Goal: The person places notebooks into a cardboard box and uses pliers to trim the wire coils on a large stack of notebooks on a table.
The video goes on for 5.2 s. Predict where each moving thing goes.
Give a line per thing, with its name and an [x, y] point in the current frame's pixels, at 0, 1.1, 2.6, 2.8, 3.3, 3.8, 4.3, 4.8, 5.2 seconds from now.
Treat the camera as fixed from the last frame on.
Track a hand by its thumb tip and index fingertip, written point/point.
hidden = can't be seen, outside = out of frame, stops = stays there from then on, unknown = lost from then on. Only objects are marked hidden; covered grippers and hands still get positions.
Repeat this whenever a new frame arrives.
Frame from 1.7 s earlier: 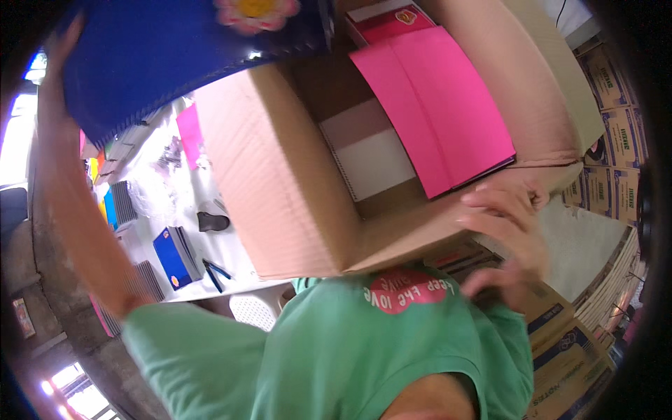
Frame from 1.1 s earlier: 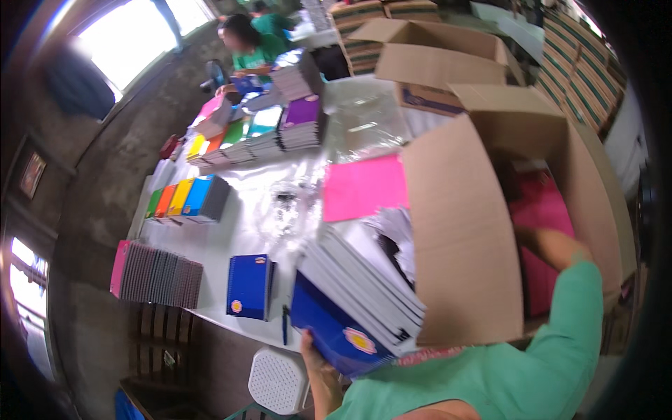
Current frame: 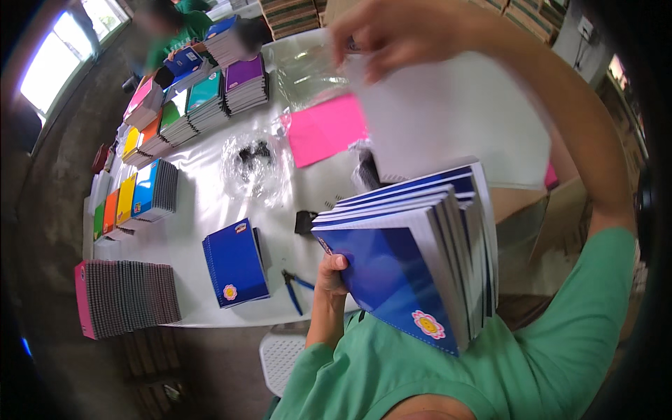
stack of blue notebooks: [404, 257] [360, 283] [394, 295] [397, 290] [397, 278] [385, 280] [389, 278] [286, 229] [231, 257]
white unbound notebook pages: [452, 121] [349, 257] hidden hidden hidden hidden hidden hidden hidden
left hand: [337, 260]/[357, 233] [345, 317]/[314, 286] [374, 322]/[340, 259] [371, 316]/[341, 255] [383, 307]/[345, 252] [383, 302]/[358, 262] [381, 302]/[359, 265] [178, 315]/[159, 307] [215, 293]/[214, 290]
right hand: [372, 79]/[353, 65] [404, 292]/[402, 233] [427, 287]/[446, 246] [444, 275]/[456, 238] [422, 301]/[437, 248] [384, 311]/[392, 245] [401, 292]/[394, 258] [289, 240]/[289, 216] [226, 246]/[233, 241]

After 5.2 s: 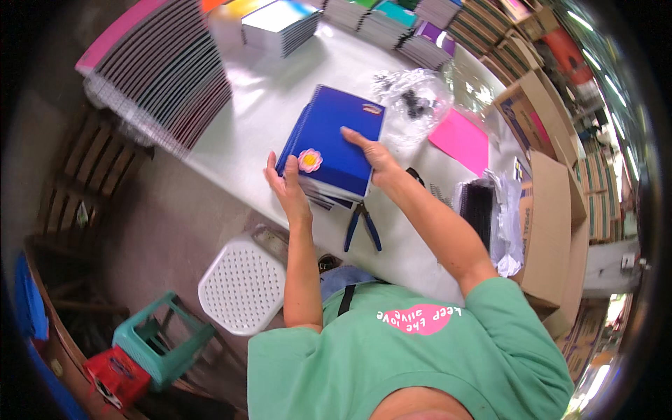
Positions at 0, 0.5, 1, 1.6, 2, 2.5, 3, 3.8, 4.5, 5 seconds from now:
large open cardboard box: [551, 236] [551, 236] [551, 236] [544, 264] [543, 262] [544, 262] [546, 263] [553, 246] [549, 253] [556, 257]
pink cover sheet: [557, 271] [557, 271] [557, 271] [527, 268] [546, 254] stops
stack of pink notebooks: hidden hidden [549, 226] [549, 226] [549, 226] [549, 226] [534, 228] [544, 232] [542, 233] [547, 234]
left hand: [285, 159]/[269, 155] [287, 148]/[251, 151] [593, 251]/[596, 237] [542, 242]/[536, 202] [567, 232]/[566, 222] [554, 276]/[567, 256] [540, 228]/[525, 209] [553, 226]/[540, 224] [548, 229]/[537, 227] [556, 227]/[548, 229]
right hand: [342, 132]/[340, 134] [494, 185]/[499, 107] [544, 378]/[561, 367] [556, 315]/[559, 311] [552, 315]/[555, 314] [552, 315]/[555, 313] [553, 317]/[554, 313] [553, 319]/[549, 316] [544, 322]/[546, 319] [553, 323]/[560, 313]

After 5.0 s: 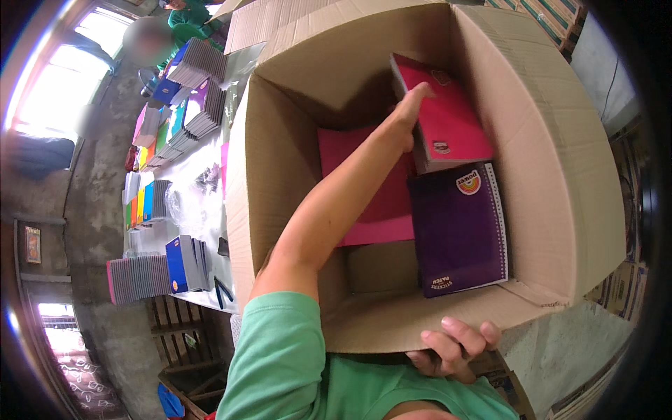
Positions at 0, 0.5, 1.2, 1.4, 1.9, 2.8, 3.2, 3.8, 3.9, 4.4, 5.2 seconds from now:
large open cardboard box: [404, 184] [405, 184] [398, 199] [384, 209] [384, 209] [384, 209] [384, 209] [384, 209] [435, 211] [409, 170] [411, 174]
stack of pink notebooks: [441, 115] [439, 124] [420, 73] [319, 88] [149, 270] [178, 265] [169, 276] stops
stack of pink notebooks: hidden hidden [422, 179] [422, 179] [422, 179] [422, 179] [422, 179] [422, 179] [422, 179] [422, 179] [442, 146]
left hand: [434, 92]/[441, 104] [425, 105]/[427, 110] [396, 38]/[408, 47] [252, 46]/[295, 38] [142, 266]/[142, 254] [168, 265]/[177, 254] [93, 306]/[93, 297] [155, 410]/[194, 402] [395, 312]/[388, 267] [407, 120]/[410, 133] [418, 127]/[425, 132]
right hand: [406, 358]/[411, 343] [402, 348]/[419, 333] [415, 333]/[435, 319] [463, 372]/[540, 351] [163, 287]/[180, 236] [172, 264]/[189, 245] [156, 358]/[139, 336] [374, 361]/[429, 353] [390, 327]/[431, 320] [358, 315]/[396, 317] [362, 337]/[401, 321]

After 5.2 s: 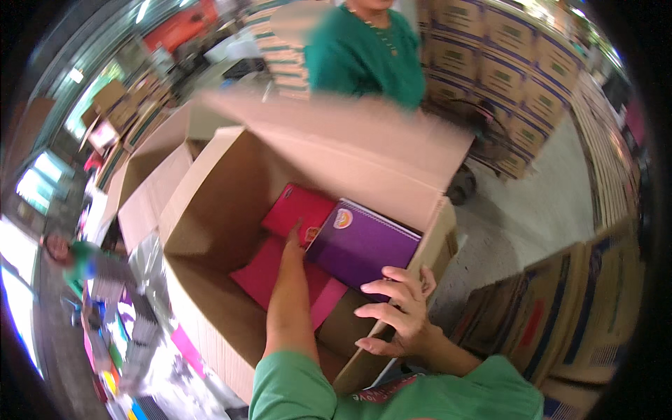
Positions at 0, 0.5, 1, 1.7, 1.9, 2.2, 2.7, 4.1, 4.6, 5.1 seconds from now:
large open cardboard box: [299, 247] [238, 330] [238, 330] [238, 330] [238, 330] [238, 330] [238, 330] [238, 330] [283, 281] [300, 268]
stack of pink notebooks: [298, 214] [282, 222] [188, 254] hidden hidden outside outside outside stops
left hand: [290, 223]/[299, 223] [282, 199]/[289, 198] [180, 190]/[201, 187] outside outside outside outside outside [174, 382]/[163, 378] [336, 218]/[336, 231]

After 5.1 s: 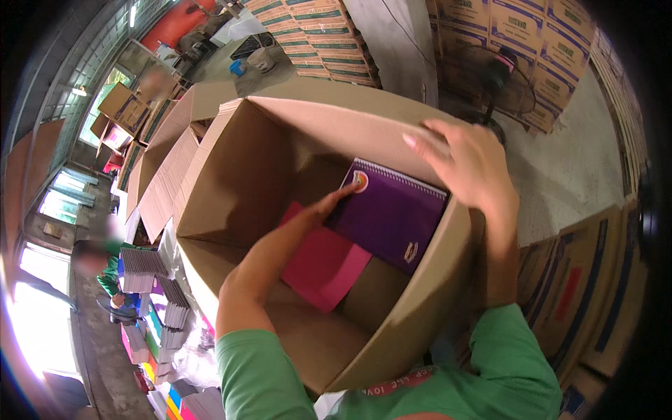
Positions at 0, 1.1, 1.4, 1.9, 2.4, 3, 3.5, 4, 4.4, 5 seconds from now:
large open cardboard box: [320, 236] [328, 232] [328, 230] [318, 225] [315, 221] [338, 268] [282, 263] stops
stack of purple notebooks: [386, 213] [404, 207] [405, 207] [401, 215] [392, 213] [210, 270] outside outside outside outside
left hand: [359, 179]/[362, 194] [386, 182]/[391, 181] [390, 186]/[383, 170] [371, 190]/[379, 196] [363, 205]/[369, 209] [181, 311]/[207, 293] outside outside outside unknown
right hand: [413, 140]/[436, 128] [450, 114]/[441, 115] [451, 118]/[444, 116] [436, 129]/[440, 119] [429, 138]/[438, 126] [432, 138]/[431, 119] outside [150, 419]/[146, 384] [173, 402]/[162, 370] outside/[131, 386]

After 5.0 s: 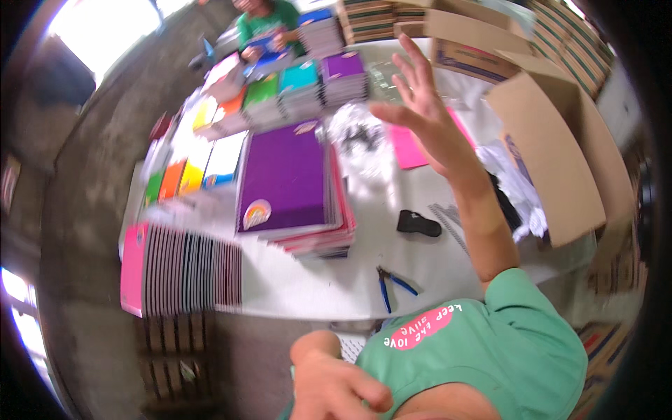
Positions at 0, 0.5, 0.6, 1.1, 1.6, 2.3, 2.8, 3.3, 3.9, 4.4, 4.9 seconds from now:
large open cardboard box: [562, 157] [562, 157] [569, 165] [559, 173] [563, 175] [569, 166] [578, 171] [567, 154] [567, 154] [567, 154] [544, 151]
stack of purple notebooks: [598, 199] [598, 199] [598, 199] [557, 207] [566, 203] [578, 194] [607, 92] [517, 225] [277, 180] [302, 173] [374, 134]
left hand: outside [600, 140]/[597, 125] [609, 129]/[601, 124] [570, 179]/[550, 180] [571, 173]/[561, 185] [575, 186]/[566, 182] [577, 47]/[560, 42] [490, 187]/[453, 169] [215, 87]/[181, 56] [273, 178]/[261, 140] [489, 230]/[462, 175]
right hand: [378, 111]/[401, 40] [614, 225]/[627, 212] [605, 224]/[619, 210] [584, 235]/[597, 215] [589, 238]/[599, 219] [591, 226]/[603, 209] [593, 227]/[602, 211] [592, 106]/[543, 83] [258, 132]/[260, 135] [629, 144]/[629, 153] [629, 147]/[631, 145]

